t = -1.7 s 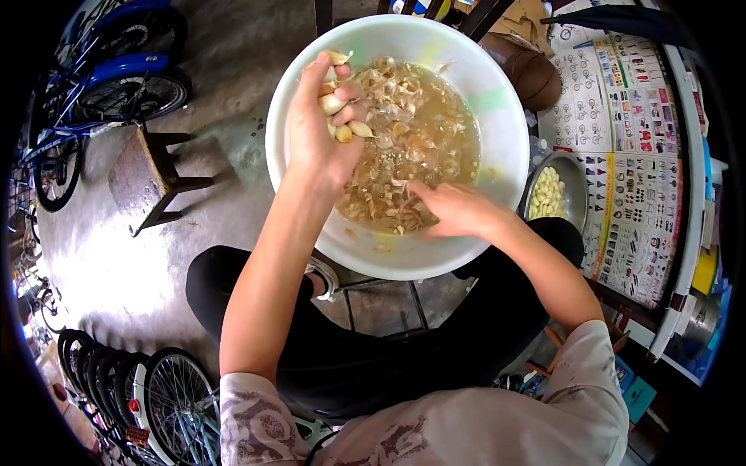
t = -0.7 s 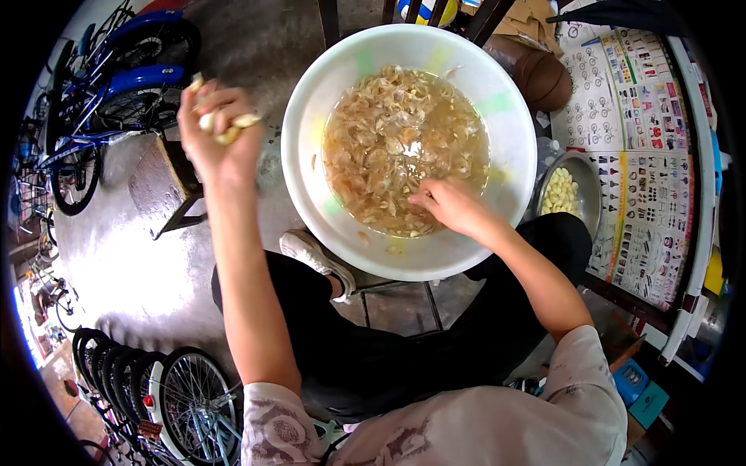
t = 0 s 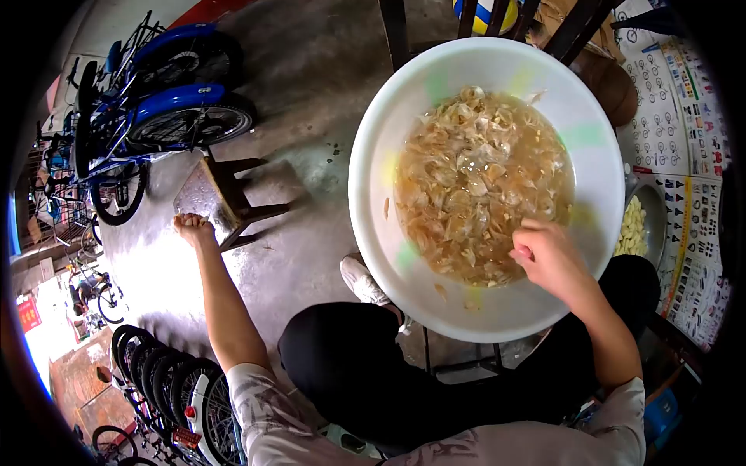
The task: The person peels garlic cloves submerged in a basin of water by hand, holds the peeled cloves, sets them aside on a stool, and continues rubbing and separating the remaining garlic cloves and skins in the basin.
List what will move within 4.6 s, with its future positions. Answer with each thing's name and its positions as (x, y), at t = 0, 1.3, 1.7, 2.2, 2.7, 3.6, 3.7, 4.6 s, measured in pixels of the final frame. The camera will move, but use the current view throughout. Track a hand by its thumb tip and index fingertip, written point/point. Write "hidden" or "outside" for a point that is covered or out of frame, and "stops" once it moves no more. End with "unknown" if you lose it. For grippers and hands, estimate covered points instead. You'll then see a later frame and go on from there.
few small garlic cloves: hidden (496, 169) (496, 197) (494, 241) (505, 236) (522, 241) stops
left hand: (174, 215)/(181, 219) (184, 228)/(179, 219) (189, 224)/(181, 218) (181, 201)/(176, 190) (204, 202)/(197, 173) (474, 240)/(488, 226) (474, 242)/(489, 230) (510, 250)/(524, 232)
right hand: (524, 254)/(527, 254) (495, 171)/(486, 170) (509, 251)/(516, 248) (497, 242)/(483, 252) (502, 216)/(471, 226) (519, 222)/(494, 222) (522, 214)/(495, 221) (527, 212)/(506, 219)

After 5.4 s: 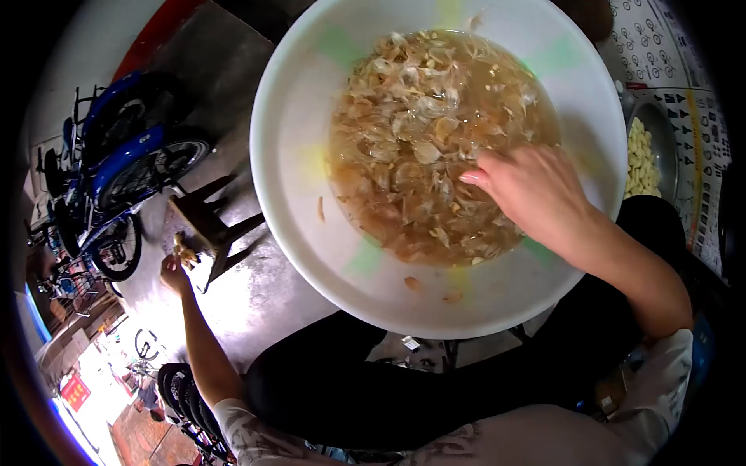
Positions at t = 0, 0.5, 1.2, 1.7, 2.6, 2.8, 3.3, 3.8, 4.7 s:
clump of wet garlic skins: (414, 128) (414, 128) (414, 128) (414, 128) (414, 128) (414, 128) (414, 128) (411, 129) (396, 165)
left hand: (175, 254)/(170, 253) (171, 263)/(162, 252) (283, 219)/(289, 158) (359, 224)/(369, 199) (377, 234)/(376, 203) (345, 215)/(344, 191) (366, 228)/(372, 218) (363, 222)/(363, 210) (358, 205)/(360, 198)
right hand: (476, 183)/(495, 171) (482, 194)/(472, 188) (449, 271)/(434, 245) (407, 281)/(396, 252) (417, 216)/(403, 225) (437, 204)/(423, 193) (476, 186)/(477, 168) (449, 187)/(419, 143) (417, 223)/(377, 168)

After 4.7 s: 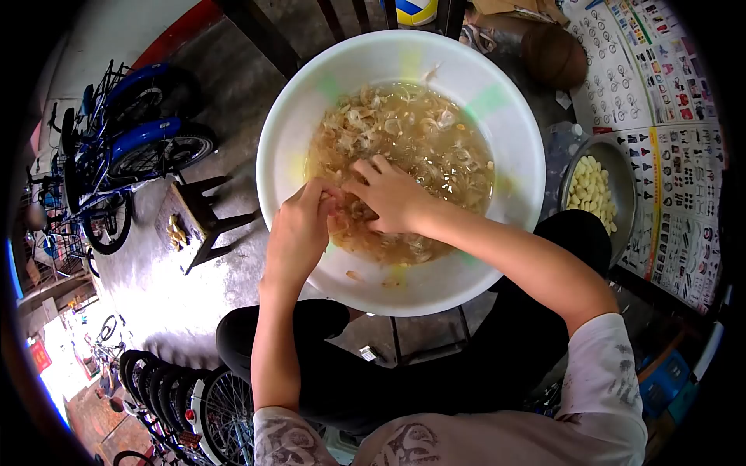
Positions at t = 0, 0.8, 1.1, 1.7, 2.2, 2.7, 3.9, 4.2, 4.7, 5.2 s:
small bunch of garlic cloves: hidden hidden hidden hidden (313, 155) (289, 158) hidden hidden hidden hidden
clump of wet garlic skins: (356, 175) (326, 181) (325, 178) (318, 175) (328, 172) (338, 172) (372, 190) (392, 192) (368, 173) (351, 159)
left hand: (325, 197)/(327, 194) (294, 193)/(299, 191) (280, 184)/(290, 180) (261, 171)/(272, 167) (322, 167)/(311, 149) (306, 154)/(298, 159) (318, 156)/(320, 154) (334, 162)/(327, 162) (306, 153)/(305, 148) (295, 151)/(295, 146)
right hand: (371, 224)/(345, 179) (335, 170)/(322, 147) (338, 167)/(324, 152) (331, 173)/(325, 153) (328, 166)/(320, 154) (337, 174)/(335, 146) (368, 169)/(353, 154) (383, 158)/(374, 99) (340, 138)/(329, 120) (366, 168)/(330, 137)

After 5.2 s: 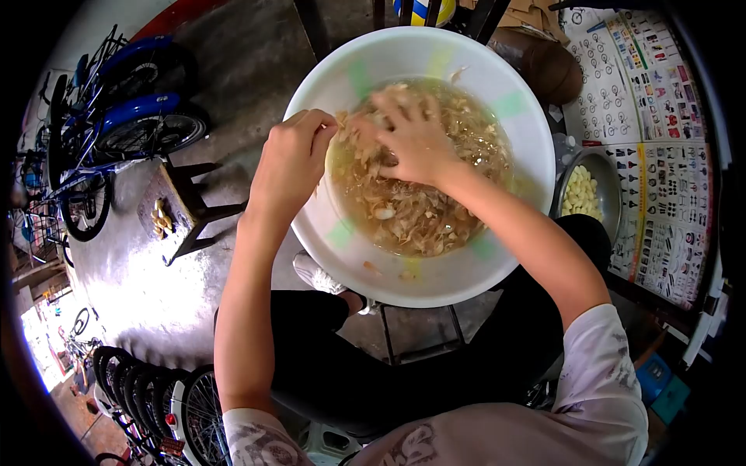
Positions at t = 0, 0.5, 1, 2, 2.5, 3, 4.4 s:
clump of wet garlic skins: (379, 146) (386, 150) (368, 114) (374, 157) (365, 158) (378, 161) (392, 213)
left hand: (330, 128)/(328, 124) (339, 128)/(335, 125) (339, 130)/(339, 125) (345, 125)/(345, 123) (349, 117)/(348, 115) (350, 121)/(349, 120) (355, 125)/(354, 125)
right hand: (384, 159)/(356, 122) (395, 132)/(384, 118) (387, 134)/(380, 96) (360, 152)/(349, 125) (379, 158)/(348, 136) (411, 244)/(352, 209) (458, 244)/(421, 246)

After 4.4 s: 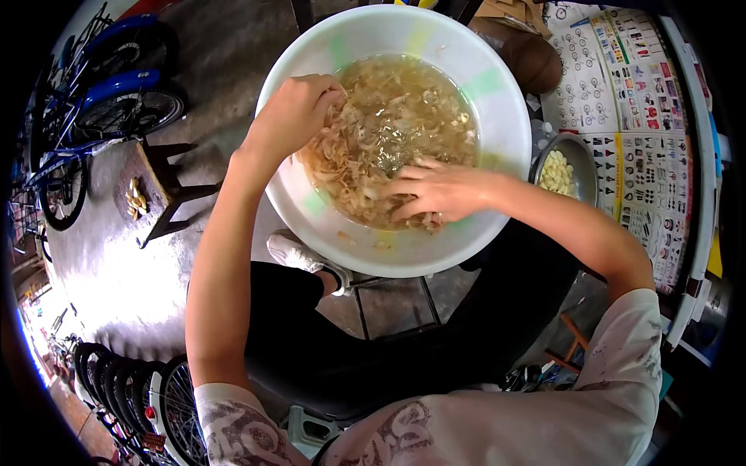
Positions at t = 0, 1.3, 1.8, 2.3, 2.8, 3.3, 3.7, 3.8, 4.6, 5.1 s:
small bunch of garlic cloves: hidden hidden (391, 125) (371, 117) (351, 110) (330, 103) hidden hidden hidden hidden
clump of wet garlic skins: (367, 186) (411, 133) (398, 155) (390, 156) (352, 178) (334, 176) (346, 175) (346, 176) (370, 198) (382, 168)
left hand: (333, 94)/(333, 94) (371, 103)/(364, 114) (388, 134)/(387, 113) (342, 91)/(347, 100) (325, 82)/(333, 87) (323, 83)/(332, 88) (330, 85)/(334, 89) (331, 84)/(335, 88) (328, 78)/(335, 81) (329, 78)/(336, 81)
right hand: (434, 217)/(396, 218) (422, 117)/(408, 112) (405, 120)/(389, 124) (411, 140)/(409, 92) (359, 190)/(325, 179) (355, 189)/(330, 183) (421, 206)/(354, 188) (408, 200)/(345, 196) (387, 213)/(358, 213) (377, 145)/(417, 69)

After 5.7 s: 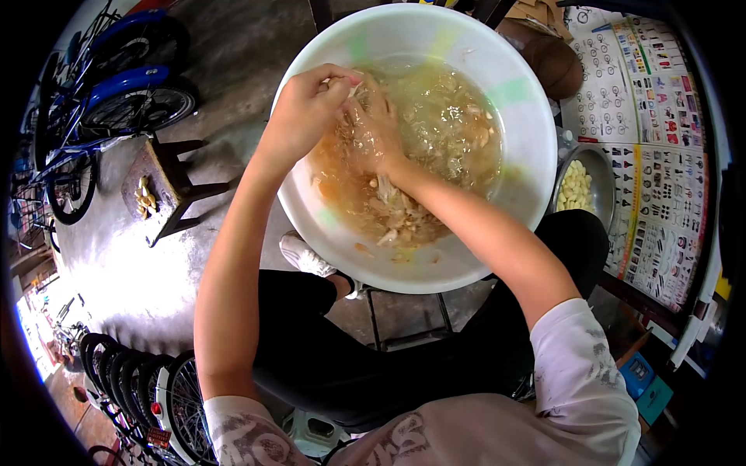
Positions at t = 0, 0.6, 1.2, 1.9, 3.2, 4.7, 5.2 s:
small bunch of garlic cloves: hidden hidden (324, 82) (378, 118) (352, 102) (382, 143) (375, 131)
clump of wet garlic skins: (367, 157) (341, 153) (366, 135) (425, 122) (457, 109) (420, 143) (422, 135)
left hand: (351, 82)/(357, 83) (347, 76)/(356, 77) (347, 77)/(350, 82) (392, 120)/(394, 117) (371, 93)/(375, 106) (402, 152)/(395, 152) (399, 141)/(392, 139)
right hand: (333, 148)/(334, 91) (325, 128)/(327, 128) (367, 143)/(357, 119) (421, 137)/(416, 104) (470, 133)/(448, 93) (413, 142)/(410, 132) (426, 144)/(408, 126)

